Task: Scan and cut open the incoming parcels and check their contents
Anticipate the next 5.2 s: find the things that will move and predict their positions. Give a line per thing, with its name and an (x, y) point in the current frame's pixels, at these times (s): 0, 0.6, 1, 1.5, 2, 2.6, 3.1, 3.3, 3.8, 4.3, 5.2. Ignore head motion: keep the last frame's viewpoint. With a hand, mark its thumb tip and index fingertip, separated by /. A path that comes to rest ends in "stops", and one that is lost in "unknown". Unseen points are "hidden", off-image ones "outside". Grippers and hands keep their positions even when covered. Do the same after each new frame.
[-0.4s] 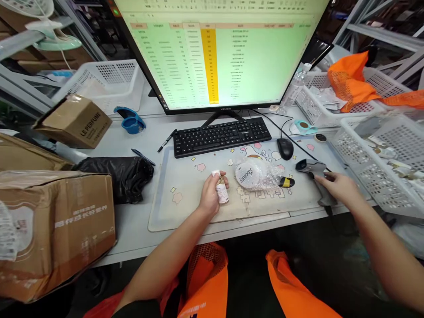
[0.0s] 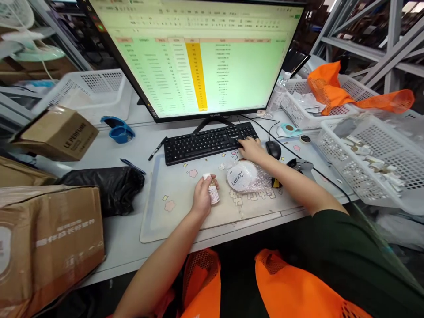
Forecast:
small white bottle: (212, 189) (213, 189) (212, 189) (213, 189) (213, 189) (213, 188) (227, 187) (305, 154) hidden hidden hidden
clear bubble wrap pouch: (250, 178) (250, 178) (250, 178) (250, 178) (250, 178) (250, 178) (250, 178) (251, 177) (254, 184) (227, 186) (228, 177)
round white powder compact: (240, 177) (240, 177) (240, 177) (240, 177) (240, 177) (240, 177) (240, 177) (240, 175) (242, 182) (220, 190) (224, 175)
left hand: (212, 175)/(213, 177) (215, 175)/(215, 177) (215, 174)/(214, 177) (215, 174)/(215, 177) (215, 176)/(215, 178) (216, 175)/(215, 177) (227, 188)/(224, 178) (246, 185)/(240, 164) (244, 195)/(245, 174) (222, 195)/(221, 175) (225, 162)/(220, 166)
right hand: (239, 147)/(237, 139) (241, 149)/(242, 141) (243, 147)/(241, 137) (226, 139)/(226, 132) (236, 150)/(237, 142) (233, 152)/(233, 143) (232, 199)/(228, 181) (304, 159)/(306, 151) (263, 144)/(262, 138) (240, 150)/(239, 140) (237, 184)/(238, 163)

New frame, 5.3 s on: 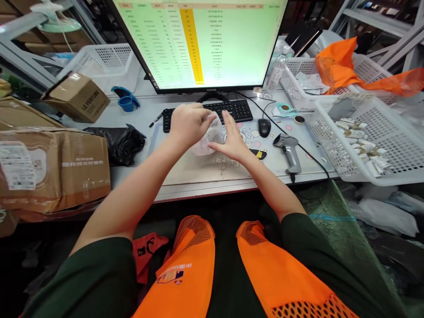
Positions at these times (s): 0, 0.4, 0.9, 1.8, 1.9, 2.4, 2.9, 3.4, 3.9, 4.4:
clear bubble wrap pouch: (209, 136) (246, 112) outside hidden hidden hidden hidden hidden hidden hidden
round white powder compact: (204, 143) hidden hidden (198, 135) (198, 137) (209, 134) (204, 142) (207, 142) (202, 145) (206, 141)
round white powder compact: hidden hidden (249, 121) (222, 135) (222, 136) (219, 137) stops
left hand: (216, 115)/(211, 119) (228, 137)/(217, 119) (239, 131)/(235, 117) (186, 130)/(200, 127) (186, 132)/(201, 128) (201, 135)/(214, 134) (195, 134)/(209, 131) (193, 133)/(209, 132) (190, 130)/(211, 131) unknown
right hand: (207, 141)/(217, 114) (249, 100)/(242, 107) outside (216, 139)/(224, 127) (203, 140)/(211, 125) (218, 136)/(217, 115) (196, 146)/(201, 137) (215, 139)/(220, 112) (238, 122)/(222, 114) (215, 136)/(214, 136)

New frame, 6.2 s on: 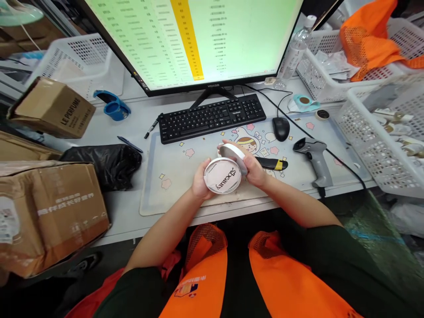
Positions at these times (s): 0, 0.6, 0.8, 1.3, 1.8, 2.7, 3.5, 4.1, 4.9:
round white powder compact: (222, 175) (223, 185) (225, 204) (247, 223) (232, 220) (174, 186) stops
round white powder compact: (229, 152) (229, 152) (229, 152) (229, 152) (229, 152) (229, 191) (220, 206) (214, 204) (219, 197)
left hand: (210, 155)/(234, 162) (208, 173)/(224, 165) (212, 183)/(231, 181) (222, 235)/(220, 207) (237, 235)/(233, 212) (222, 222)/(221, 186) (210, 191)/(225, 189) (199, 189)/(215, 189) (207, 198)/(214, 186)
right hand: (246, 156)/(223, 141) (218, 206)/(211, 173) (219, 229)/(208, 201) (262, 214)/(235, 193) (241, 201)/(223, 185) (229, 210)/(229, 178) (217, 218)/(209, 202) (216, 246)/(206, 202) (219, 209)/(214, 211)

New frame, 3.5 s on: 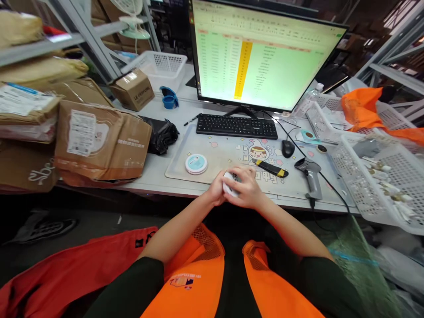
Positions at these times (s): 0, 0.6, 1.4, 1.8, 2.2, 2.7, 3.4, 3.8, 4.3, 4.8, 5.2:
round white powder compact: (230, 184) (228, 178) (231, 176) (231, 177) (235, 176) (229, 177) (231, 176) (242, 182) (244, 181) (254, 192) (246, 184)
left hand: (227, 167)/(239, 168) (220, 163)/(232, 167) (225, 170)/(230, 167) (220, 167)/(232, 165) (224, 168)/(236, 166) (220, 169)/(235, 169) (224, 162)/(240, 166) (240, 174)/(246, 169) (246, 191)/(247, 171) (263, 207)/(263, 185) (253, 184)/(245, 170)
right hand: (229, 184)/(227, 172) (229, 195)/(230, 164) (232, 179)/(228, 181) (254, 170)/(249, 172) (238, 190)/(235, 177) (226, 202)/(222, 182) (236, 189)/(236, 162) (244, 197)/(250, 173) (249, 191)/(240, 170) unknown

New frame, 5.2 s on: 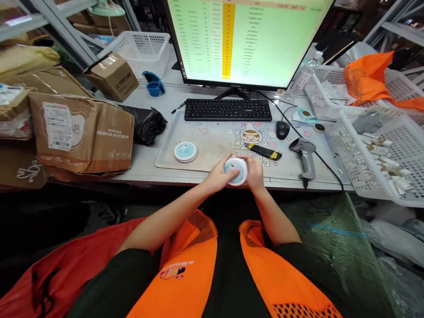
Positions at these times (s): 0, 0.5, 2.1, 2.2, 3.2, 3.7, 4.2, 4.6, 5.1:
gray barcode scanner: (305, 155) (304, 155) (307, 163) (297, 155) (303, 160) stops
round white powder compact: (235, 170) (224, 155) (159, 150) (159, 150) (164, 152) (164, 151) (166, 151) (163, 151) (162, 150)
left hand: (240, 170)/(235, 157) (223, 156)/(219, 154) (159, 150)/(151, 146) (160, 151)/(151, 146) (161, 158)/(153, 146) (161, 157)/(154, 146) (162, 157)/(155, 146) (161, 154)/(156, 145) (161, 152)/(157, 144)
right hand: (248, 153)/(236, 158) (299, 164)/(306, 166) (302, 162)/(309, 156) (284, 153)/(296, 141) (188, 162)/(186, 151) (191, 155)/(190, 144) (252, 130)/(254, 125) (245, 121)/(251, 115) (241, 117)/(248, 113)

